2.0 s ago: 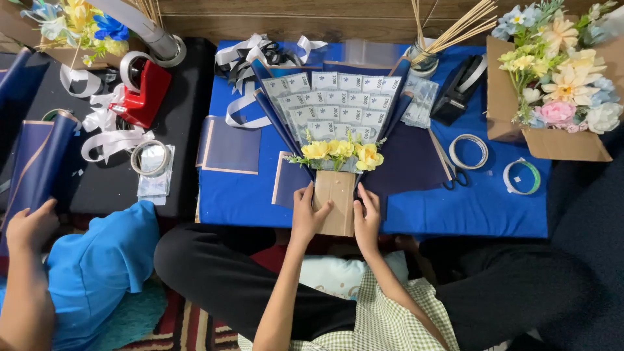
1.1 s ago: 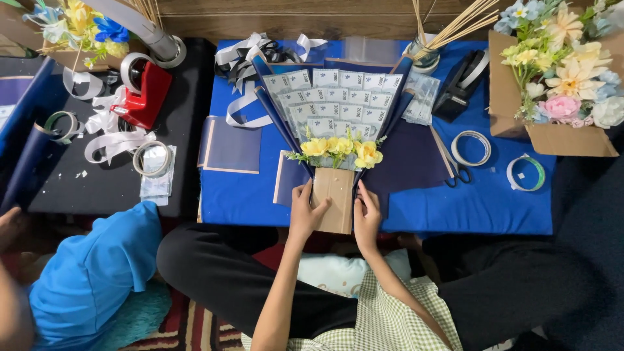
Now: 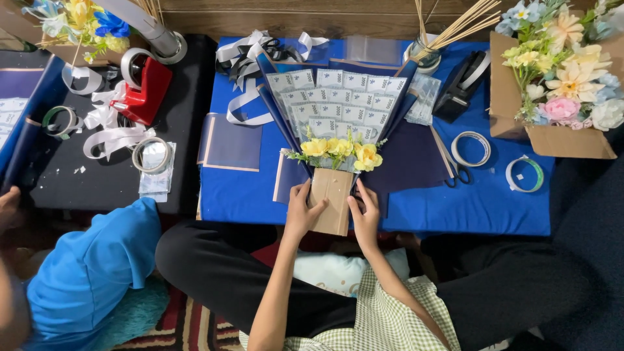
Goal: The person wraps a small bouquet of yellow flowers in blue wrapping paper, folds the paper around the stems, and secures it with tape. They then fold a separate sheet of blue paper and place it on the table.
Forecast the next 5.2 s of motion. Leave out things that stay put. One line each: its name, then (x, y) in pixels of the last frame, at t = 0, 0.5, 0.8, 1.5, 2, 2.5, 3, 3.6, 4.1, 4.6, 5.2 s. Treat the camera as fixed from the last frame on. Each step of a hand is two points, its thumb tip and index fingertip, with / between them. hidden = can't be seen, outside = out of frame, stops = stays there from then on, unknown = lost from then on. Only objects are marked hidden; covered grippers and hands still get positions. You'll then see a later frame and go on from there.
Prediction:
left hand: (328, 198)/(309, 180) (326, 194)/(309, 177) (326, 194)/(309, 177) (326, 197)/(308, 179) (325, 197)/(308, 179) (326, 197)/(309, 180) (326, 195)/(308, 178) (328, 197)/(309, 173) (328, 199)/(310, 173) (359, 195)/(309, 172) (352, 195)/(310, 173)
right hand: (350, 197)/(359, 179) (352, 196)/(360, 179) (353, 196)/(361, 179) (354, 198)/(360, 180) (355, 198)/(360, 181) (356, 199)/(358, 181) (355, 199)/(356, 180) (356, 198)/(357, 180) (362, 190)/(355, 180) (372, 182)/(354, 179) (373, 181)/(353, 180)

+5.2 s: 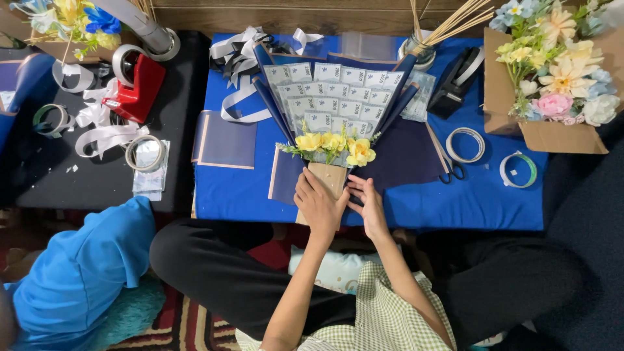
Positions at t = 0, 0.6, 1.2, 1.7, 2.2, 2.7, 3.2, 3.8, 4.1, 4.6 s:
strip of clear tape: hidden hidden hidden hidden hidden hidden (446, 111) (448, 117) (429, 138) (349, 189)
right hand: (369, 177)/(349, 177) (384, 176)/(364, 175) (459, 96)/(461, 96) (452, 81)/(448, 86) (446, 99)/(442, 102) (441, 106)/(436, 110) (440, 108)/(437, 114) (444, 118)/(444, 120) (421, 147)/(419, 142) (350, 190)/(344, 185)

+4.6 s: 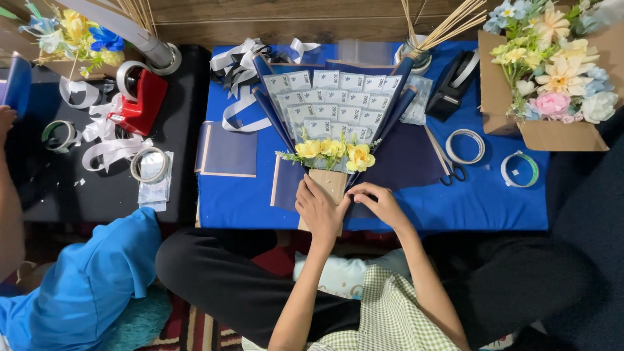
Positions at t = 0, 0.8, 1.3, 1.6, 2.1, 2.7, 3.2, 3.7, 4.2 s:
strip of clear tape: (351, 195) (352, 182) (353, 182) (353, 182) (350, 182) (355, 187) (352, 191) stops
right hand: (353, 196)/(347, 192) (354, 193)/(348, 172) (353, 192)/(354, 177) (351, 192)/(353, 175) (350, 191)/(350, 174) (361, 190)/(364, 180) (358, 192)/(351, 188) (358, 196)/(350, 190) (349, 194)/(352, 197)

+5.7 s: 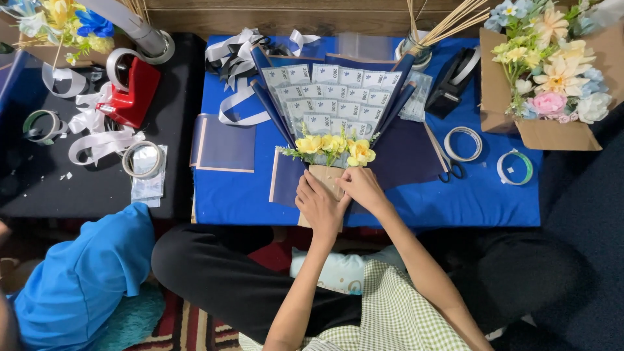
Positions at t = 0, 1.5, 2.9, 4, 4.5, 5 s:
right hand: (337, 182)/(341, 189) (345, 182)/(348, 183) (337, 182)/(346, 183) (354, 185)/(346, 180) (358, 187)/(348, 181) (354, 185)/(350, 177)

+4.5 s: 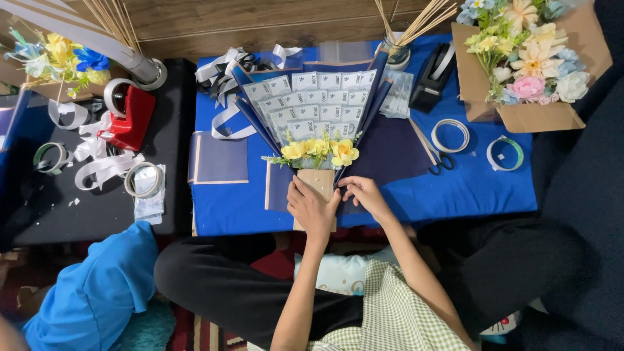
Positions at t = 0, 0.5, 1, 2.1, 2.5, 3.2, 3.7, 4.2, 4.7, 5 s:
money bouquet with yellow flowers in blue paper: (314, 131) (315, 131) (314, 131) (315, 126) (322, 117) (317, 110) (299, 104) (299, 108) (325, 88) (309, 86)
left hand: (338, 192)/(294, 178) (341, 191)/(295, 177) (325, 187)/(296, 177) (323, 185)/(298, 173) (331, 189)/(300, 169) (333, 202)/(310, 166) (324, 201)/(315, 176) (300, 206)/(322, 197) (311, 193)/(311, 163) (333, 191)/(304, 165)
right hand: (349, 187)/(339, 182) (345, 185)/(341, 178) (349, 186)/(344, 179) (338, 184)/(348, 172) (343, 190)/(367, 163) (353, 203)/(354, 177) (352, 197)/(349, 194) (353, 196)/(340, 185) (356, 183)/(348, 173) (345, 181)/(336, 176)

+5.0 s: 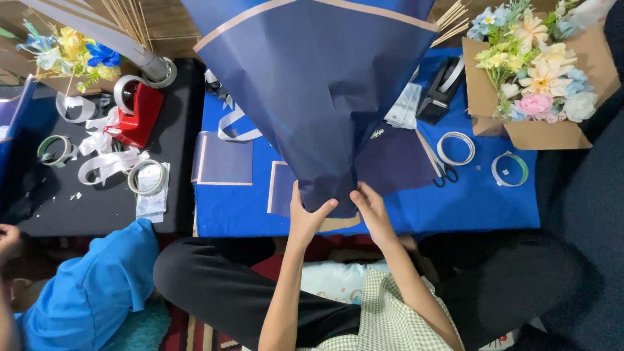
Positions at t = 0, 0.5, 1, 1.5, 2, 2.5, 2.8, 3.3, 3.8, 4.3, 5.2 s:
money bouquet with yellow flowers in blue paper: (320, 93) (296, 101) (280, 99) (289, 100) (290, 103) (294, 102) (293, 102) (295, 100) (299, 99) (298, 101) (304, 102)
strip of clear tape: hidden hidden hidden (440, 103) (436, 110) (408, 137) (361, 178) (338, 172) (345, 165) (361, 165) (356, 164)
left hand: (339, 198)/(310, 171) (323, 204)/(290, 182) (318, 210)/(284, 185) (322, 213)/(287, 188) (321, 212)/(288, 189) (324, 210)/(292, 187) (325, 209)/(293, 185) (327, 212)/(298, 188) (331, 217)/(300, 189) (330, 216)/(292, 185) (333, 216)/(300, 186)
right hand: (352, 189)/(342, 183) (452, 127)/(459, 117) (438, 95)/(441, 96) (435, 104)/(437, 107) (435, 108)/(437, 112) (403, 140)/(404, 138) (364, 183)/(358, 173) (348, 189)/(336, 156) (342, 190)/(351, 140) (351, 188)/(375, 136) (346, 186)/(371, 138)

